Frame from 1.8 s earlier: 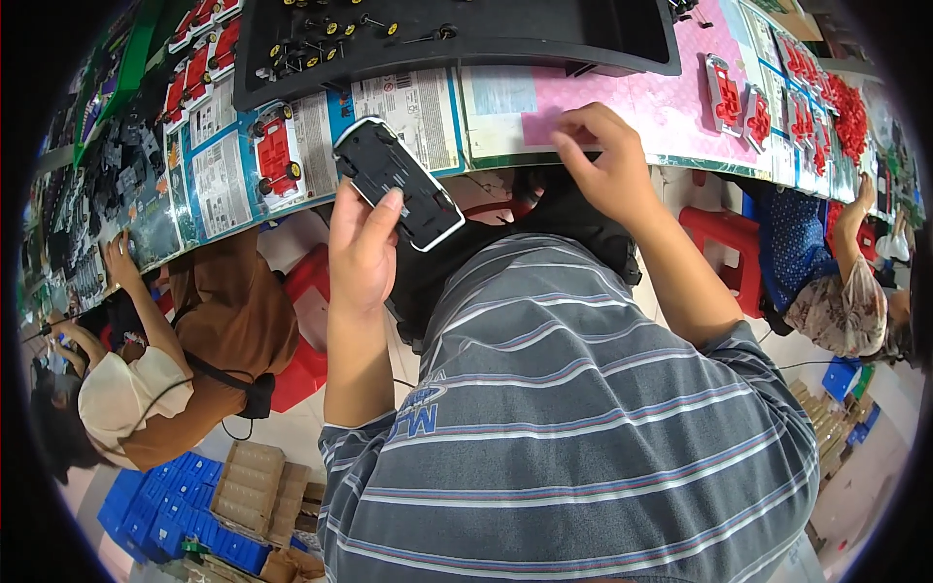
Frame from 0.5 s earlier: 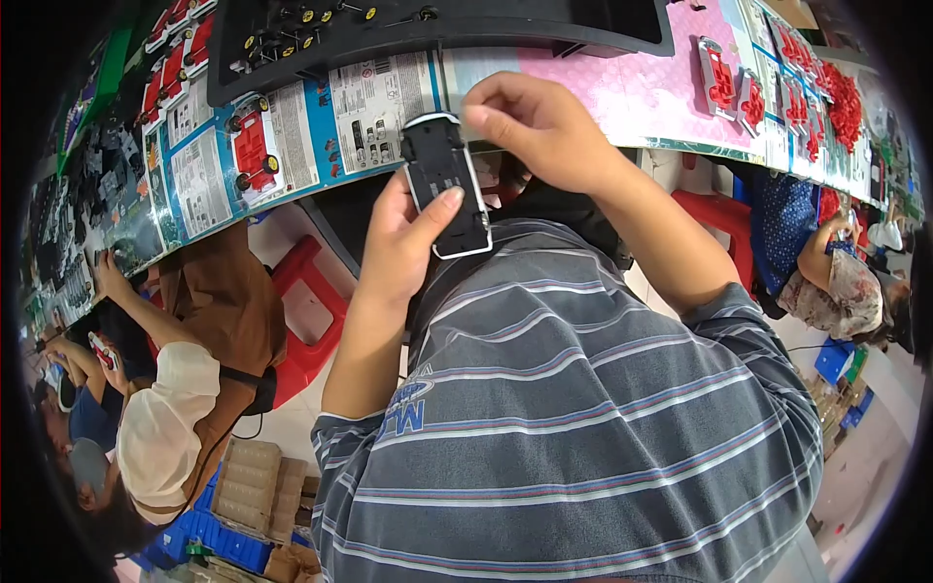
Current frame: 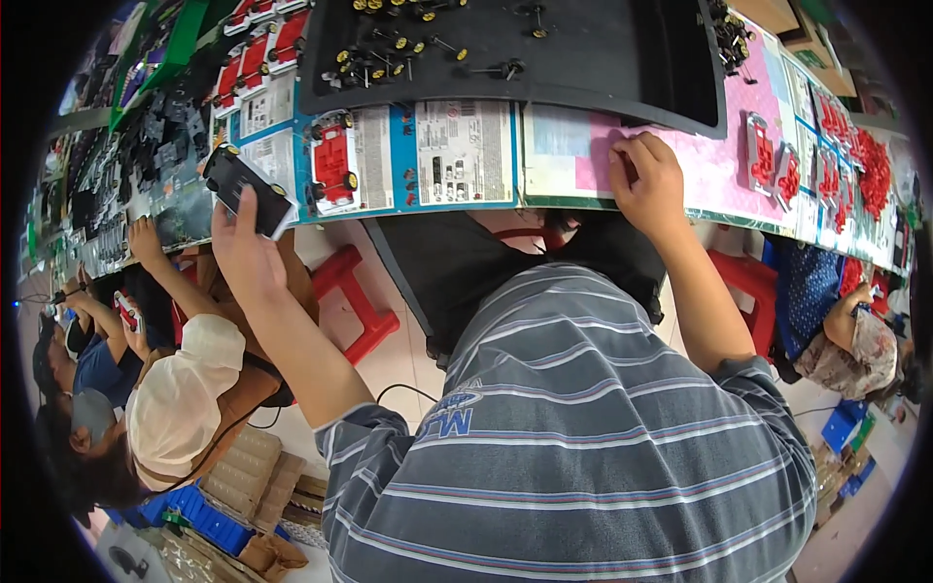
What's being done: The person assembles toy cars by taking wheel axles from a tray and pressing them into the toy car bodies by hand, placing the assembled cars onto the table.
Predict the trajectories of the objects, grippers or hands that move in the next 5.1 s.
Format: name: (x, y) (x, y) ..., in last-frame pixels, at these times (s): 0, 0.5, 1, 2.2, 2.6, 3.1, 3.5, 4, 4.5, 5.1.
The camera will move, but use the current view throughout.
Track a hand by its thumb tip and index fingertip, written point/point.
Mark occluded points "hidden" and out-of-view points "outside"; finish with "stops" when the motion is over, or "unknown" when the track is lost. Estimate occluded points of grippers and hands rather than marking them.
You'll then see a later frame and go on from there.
white toy car with black underside: (248, 191) (203, 181) (193, 211) hidden hidden hidden hidden hidden (213, 177) (213, 177)
red and white toy car: (758, 153) (758, 153) (758, 153) (758, 153) (759, 151) (758, 160) (641, 212) (565, 199) (563, 194) (561, 188)
wheel axle with black wheels: hidden hidden hidden hidden hidden hidden hidden (701, 89) (728, 95) (655, 200)
left hand: (244, 191)/(239, 180) (206, 176)/(200, 184) (204, 211)/(189, 228) (404, 204)/(382, 194) (410, 211)/(396, 201) (563, 240)/(565, 232) (651, 227)/(647, 184) (581, 207)/(576, 176) (577, 200)/(579, 176) (583, 198)/(572, 161)
right hand: (618, 159)/(622, 151) (618, 162)/(621, 153) (612, 166)/(614, 153) (760, 182)/(776, 183) (750, 179)/(769, 173) (750, 184)/(748, 183) (688, 278)/(700, 250) (705, 102)/(707, 92) (724, 106)/(727, 105) (653, 226)/(675, 179)

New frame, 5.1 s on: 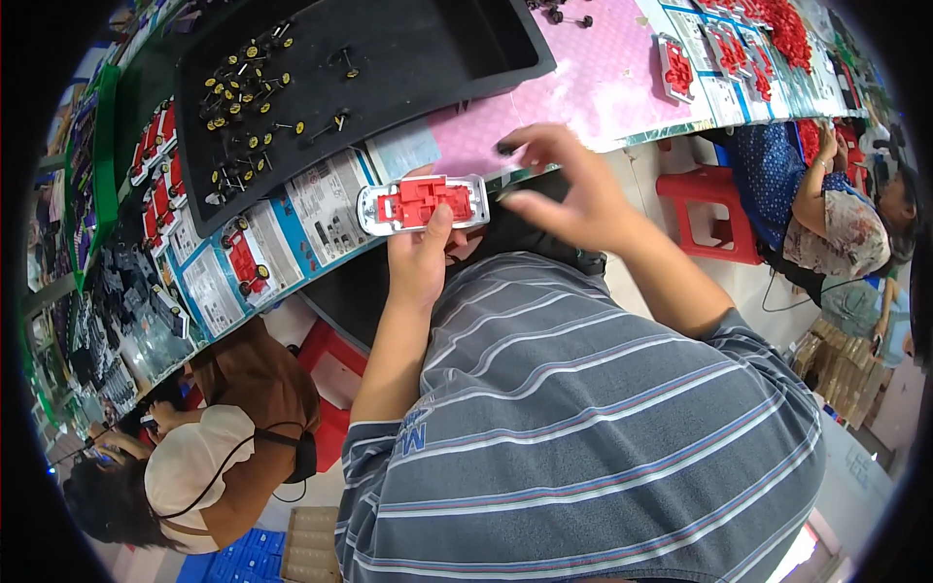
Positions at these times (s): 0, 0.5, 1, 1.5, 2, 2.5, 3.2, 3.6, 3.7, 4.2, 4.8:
red and white toy car: (423, 204) (407, 217) (398, 208) (406, 208) (422, 205) (321, 269) (218, 280) stops
red and white toy car: (676, 69) (676, 69) (676, 69) (676, 69) (676, 69) (676, 69) (676, 69) (676, 69) (672, 65) (557, 110) (438, 217)
wheel axle with black wheels: (507, 172) (445, 209) (432, 203) (442, 207) (401, 246) (362, 285) hidden hidden hidden hidden hidden
wheel axle with black wheels: (347, 61) (347, 61) (359, 57) (396, 147) (386, 212) (288, 249) hidden hidden hidden hidden hidden
wheel axle with black wheels: hidden hidden hidden hidden hidden hidden hidden (569, 20) (569, 20) (569, 20) (545, 18)
left hand: (442, 204)/(430, 172) (425, 220)/(410, 185) (409, 210)/(408, 193) (424, 208)/(426, 198) (462, 234)/(456, 213) (320, 273)/(303, 250) (207, 282)/(210, 278) (213, 290)/(211, 286) (204, 290)/(192, 292) (471, 214)/(466, 158) (415, 236)/(408, 181)
right hand: (518, 197)/(518, 141) (461, 208)/(447, 150) (365, 76)/(360, 58) (426, 164)/(427, 145) (413, 233)/(422, 202) (484, 126)/(489, 119) (485, 137)/(487, 128) (656, 75)/(671, 72) (662, 77)/(686, 70) (586, 162)/(596, 111) (540, 26)/(562, 22)

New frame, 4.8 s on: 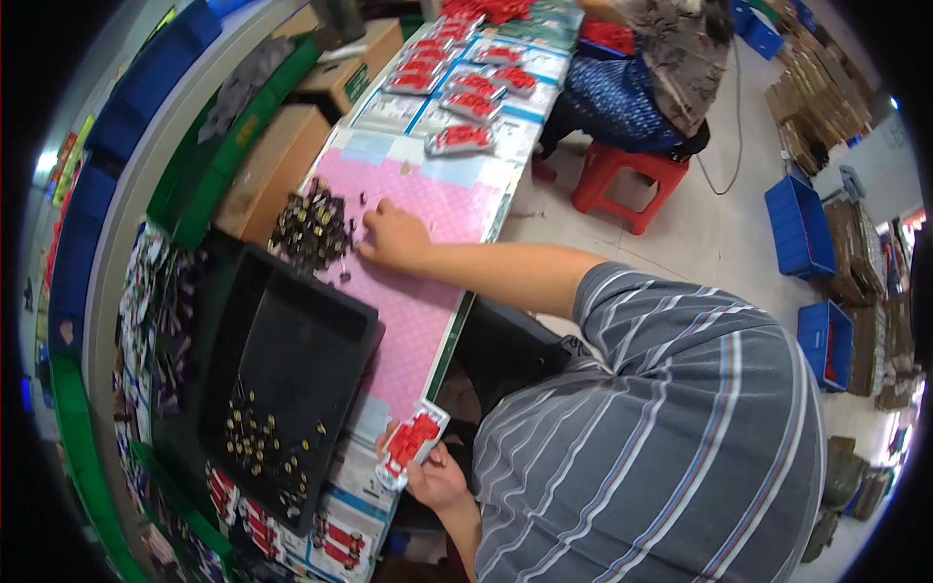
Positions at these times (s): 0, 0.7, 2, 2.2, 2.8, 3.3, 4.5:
red and white toy car: (413, 443) (410, 435) (404, 448) (401, 450) (399, 460) (402, 461) (362, 549)
wheel axle with black wheels: (363, 240) (394, 312) (413, 432) (412, 432) (412, 443) (415, 445) (376, 542)
wheel axle with black wheels: hidden (323, 420) (323, 420) (323, 420) (323, 420) (302, 410) (340, 562)
left hand: (406, 466)/(383, 432) (418, 449)/(392, 421) (414, 463)/(385, 430) (410, 465)/(382, 432) (405, 456)/(393, 435) (409, 458)/(397, 439) (355, 560)/(344, 549)
right hand: (366, 249)/(375, 228) (410, 328)/(383, 296) (440, 436)/(400, 415) (439, 437)/(400, 418) (317, 405)/(298, 398) (307, 401)/(295, 395) (427, 349)/(418, 342)

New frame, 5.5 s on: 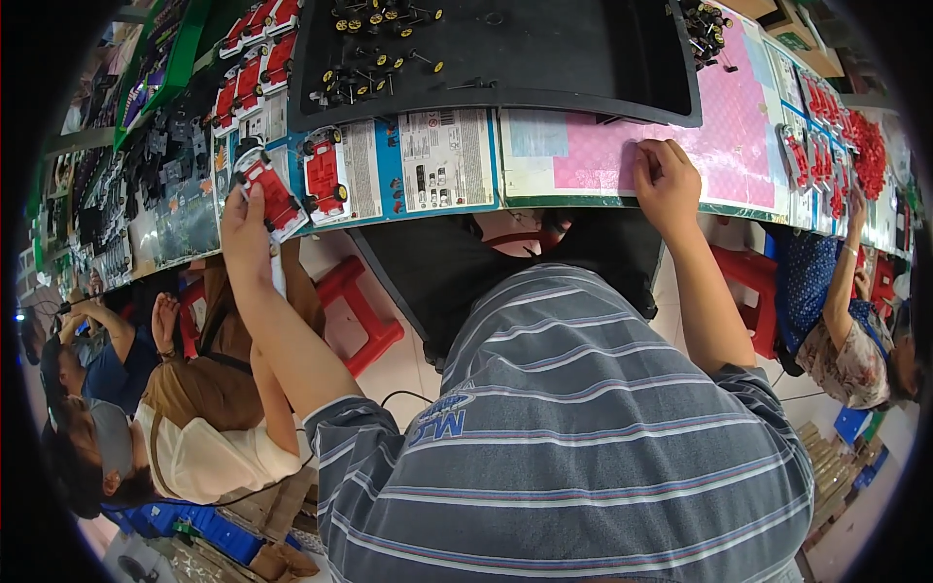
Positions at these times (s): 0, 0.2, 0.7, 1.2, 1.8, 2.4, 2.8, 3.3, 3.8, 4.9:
red and white toy car: (271, 194) (287, 186) (283, 189) (290, 185) stops
red and white toy car: (795, 156) (795, 156) (795, 156) (793, 155) (747, 169) (544, 229) (536, 203) (552, 202) (545, 193) (514, 204)
wheel axle with black wheels: (252, 166) (273, 161) hidden hidden hidden hidden hidden hidden hidden hidden
wheel axle with black wheels: hidden hidden hidden hidden hidden hidden (724, 61) (722, 71) (737, 120) (554, 210)
left hand: (254, 186)/(252, 181) (274, 176)/(268, 174) (269, 189)/(260, 185) (263, 199)/(238, 193) (528, 205)/(512, 177) (569, 252)/(568, 212) (523, 217)/(528, 187) (540, 208)/(541, 184) (533, 203)/(542, 177) (523, 224)/(526, 179)
right hand: (643, 159)/(645, 150) (645, 158)/(646, 149) (651, 168)/(650, 156) (785, 175)/(808, 166) (730, 192)/(744, 180) (632, 231)/(638, 206) (710, 98)/(726, 92) (709, 72)/(715, 73) (716, 136)/(734, 127) (552, 194)/(569, 148)

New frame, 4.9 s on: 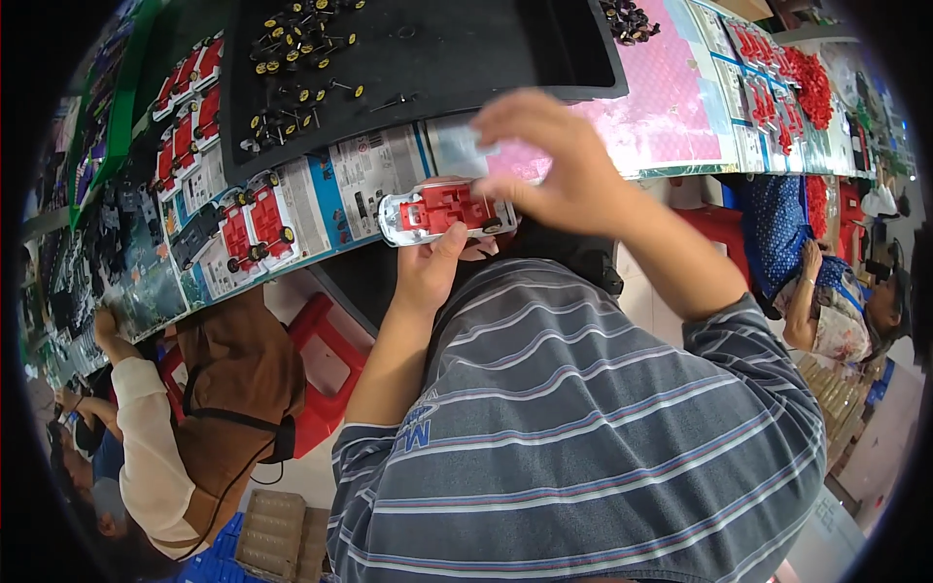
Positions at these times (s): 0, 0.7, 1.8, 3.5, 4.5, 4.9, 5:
red and white toy car: (446, 211) (411, 230) (401, 251) (188, 252) (178, 247) stops
wheel axle with black wheels: (490, 208) (447, 219) (439, 264) (203, 271) hidden hidden hidden
wheel axle with black wheels: (347, 89) (357, 102) (368, 228) (175, 234) hidden hidden hidden
left hand: (463, 229)/(460, 184) (427, 236)/(424, 201) (387, 260)/(388, 213) (172, 246)/(178, 236) (239, 280)/(224, 288) (250, 261)/(233, 267) (252, 262)/(237, 266)
right hand: (483, 193)/(490, 144) (379, 128)/(379, 110) (491, 152)/(495, 141) (491, 148)/(490, 137) stops

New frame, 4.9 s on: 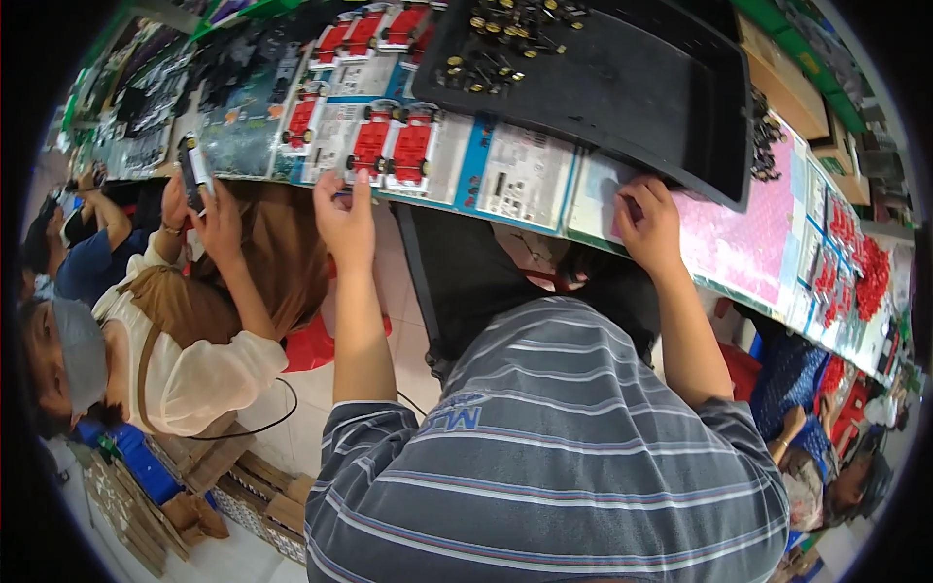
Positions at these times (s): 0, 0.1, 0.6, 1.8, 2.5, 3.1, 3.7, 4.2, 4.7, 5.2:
red and white toy car: (413, 147) (413, 147) (413, 147) (413, 147) (371, 125) stops
red and white toy car: (370, 143) (365, 145) (373, 144) (338, 120) stops
red and white toy car: hidden hidden hidden hidden (827, 270) (827, 270) (826, 274) (794, 270) (676, 266) (647, 260)
left hand: (361, 175)/(336, 171) (363, 177)/(341, 172) (373, 181)/(361, 176) (376, 178)/(369, 181) (355, 152)/(356, 160) (366, 206)/(371, 203) (471, 204)/(478, 202) (623, 257)/(625, 241) (616, 265)/(615, 236) (598, 262)/(599, 219)
right hand: (624, 204)/(627, 197) (623, 204)/(626, 196) (622, 206)/(626, 197) (623, 206)/(627, 197) (620, 207)/(625, 198) (707, 242)/(711, 238) (808, 283)/(820, 293) (768, 298)/(776, 296) (762, 180)/(769, 171) (769, 163)/(768, 160)

